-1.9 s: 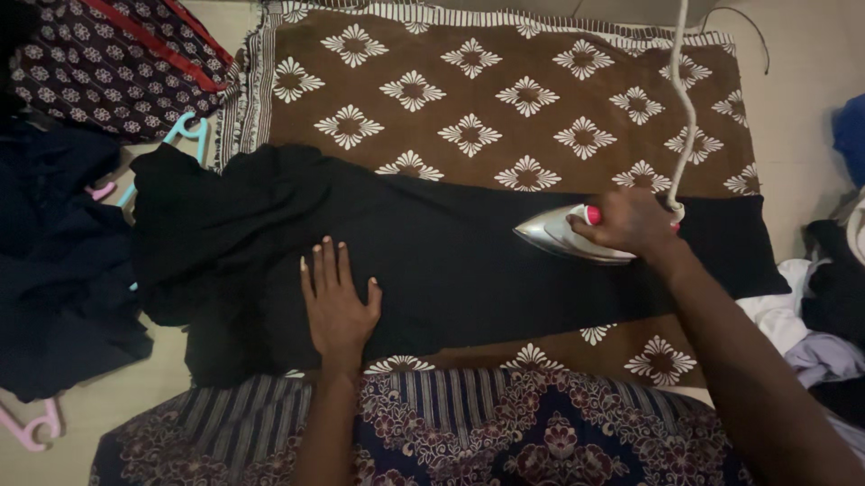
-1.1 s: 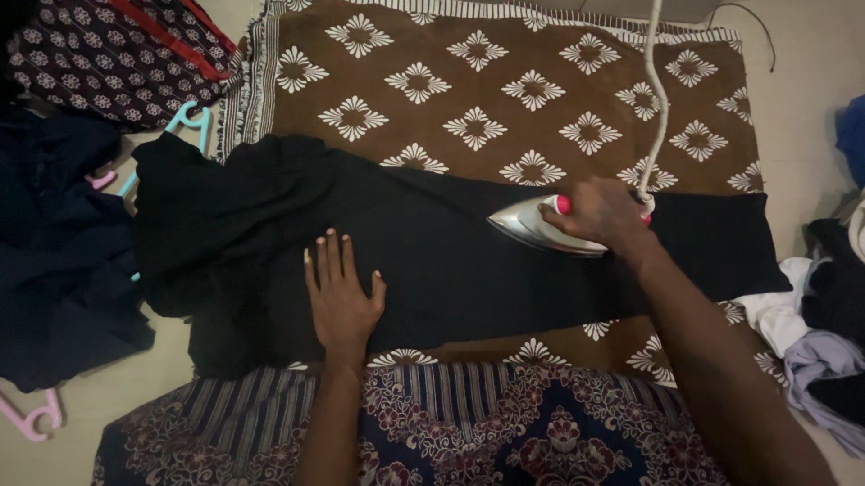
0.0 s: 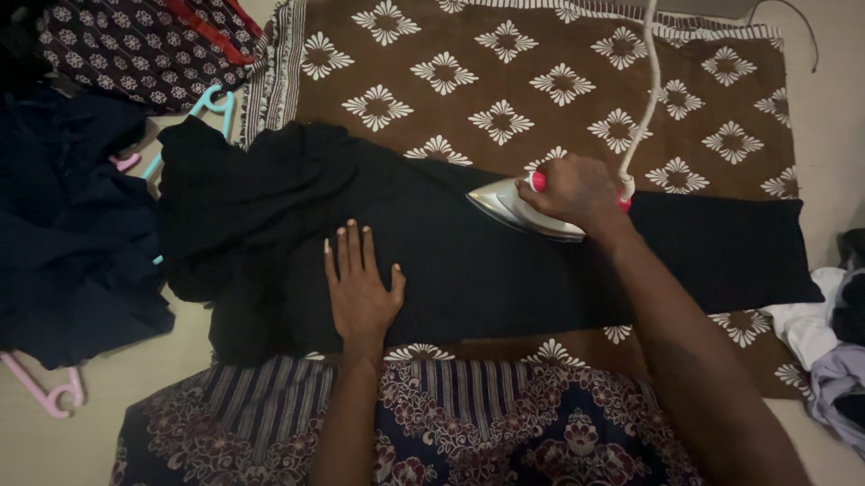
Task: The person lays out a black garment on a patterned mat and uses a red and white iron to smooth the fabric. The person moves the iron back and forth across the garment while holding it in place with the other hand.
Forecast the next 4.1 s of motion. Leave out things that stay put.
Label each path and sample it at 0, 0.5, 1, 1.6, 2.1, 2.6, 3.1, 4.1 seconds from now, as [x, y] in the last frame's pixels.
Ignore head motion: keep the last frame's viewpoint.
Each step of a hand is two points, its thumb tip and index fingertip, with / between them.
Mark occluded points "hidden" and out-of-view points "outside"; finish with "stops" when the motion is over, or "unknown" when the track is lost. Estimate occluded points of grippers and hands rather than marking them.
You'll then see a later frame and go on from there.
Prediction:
red and white iron: [539, 205] [514, 197] [496, 192] [481, 184] [469, 182] [470, 184] [508, 200] [641, 258]
right hand: [518, 188]/[549, 190] [492, 179]/[526, 182] [474, 172]/[512, 180] [458, 167]/[495, 166] [443, 165]/[483, 161] [446, 167]/[480, 162] [486, 180]/[523, 183] [622, 243]/[655, 249]

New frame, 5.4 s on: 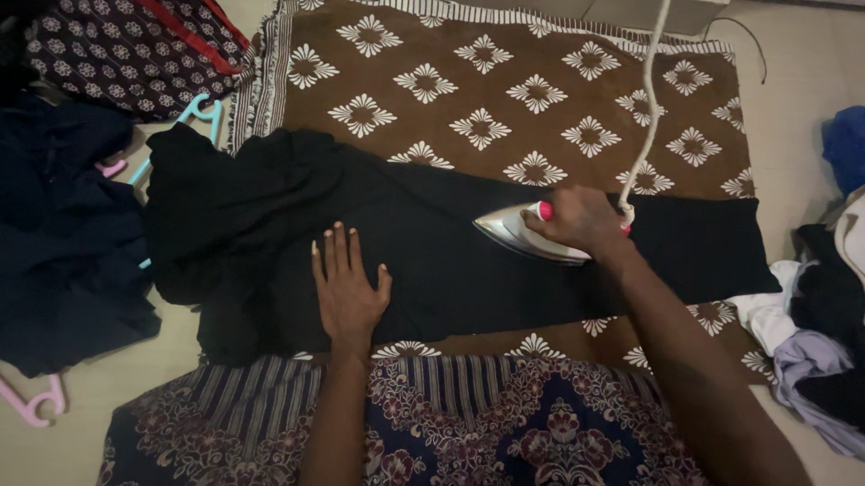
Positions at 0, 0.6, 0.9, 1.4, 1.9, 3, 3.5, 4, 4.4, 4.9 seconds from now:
red and white iron: [545, 232] [522, 226] [511, 222] [496, 219] [475, 211] [418, 180] [445, 200] [523, 244] [525, 247] [476, 234]
left hand: [380, 266]/[348, 231] [379, 266]/[346, 231] [378, 266]/[346, 231] [377, 266]/[345, 231] [377, 267]/[344, 231] [374, 267]/[340, 231] [372, 266]/[339, 230] [370, 270]/[337, 234] [331, 284]/[294, 253] [317, 286]/[273, 259]
right hand: [523, 219]/[559, 221] [499, 211]/[537, 213] [489, 207]/[524, 203] [472, 200]/[501, 196] [450, 191]/[488, 195] [390, 148]/[423, 150] [417, 174]/[449, 176] [502, 226]/[536, 228] [504, 231]/[538, 229] [453, 217]/[484, 214]

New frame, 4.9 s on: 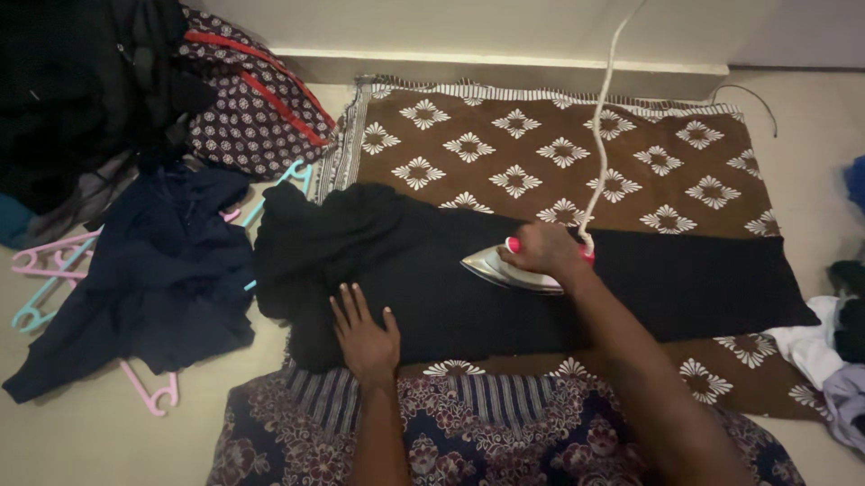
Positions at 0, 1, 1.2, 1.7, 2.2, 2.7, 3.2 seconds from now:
red and white iron: [520, 269] [479, 274] [520, 293] [609, 310] [700, 167] [709, 141] [701, 137]
left hand: [384, 307]/[351, 283] [384, 307]/[350, 282] [384, 308]/[350, 283] [381, 310]/[349, 285] [381, 308]/[349, 282] [379, 303]/[348, 280] [364, 308]/[339, 288]
right hand: [499, 253]/[527, 252] [459, 260]/[486, 258] [497, 279]/[526, 282] [590, 291]/[617, 295] [743, 155]/[729, 161] [736, 147]/[727, 138] [707, 164]/[696, 163]

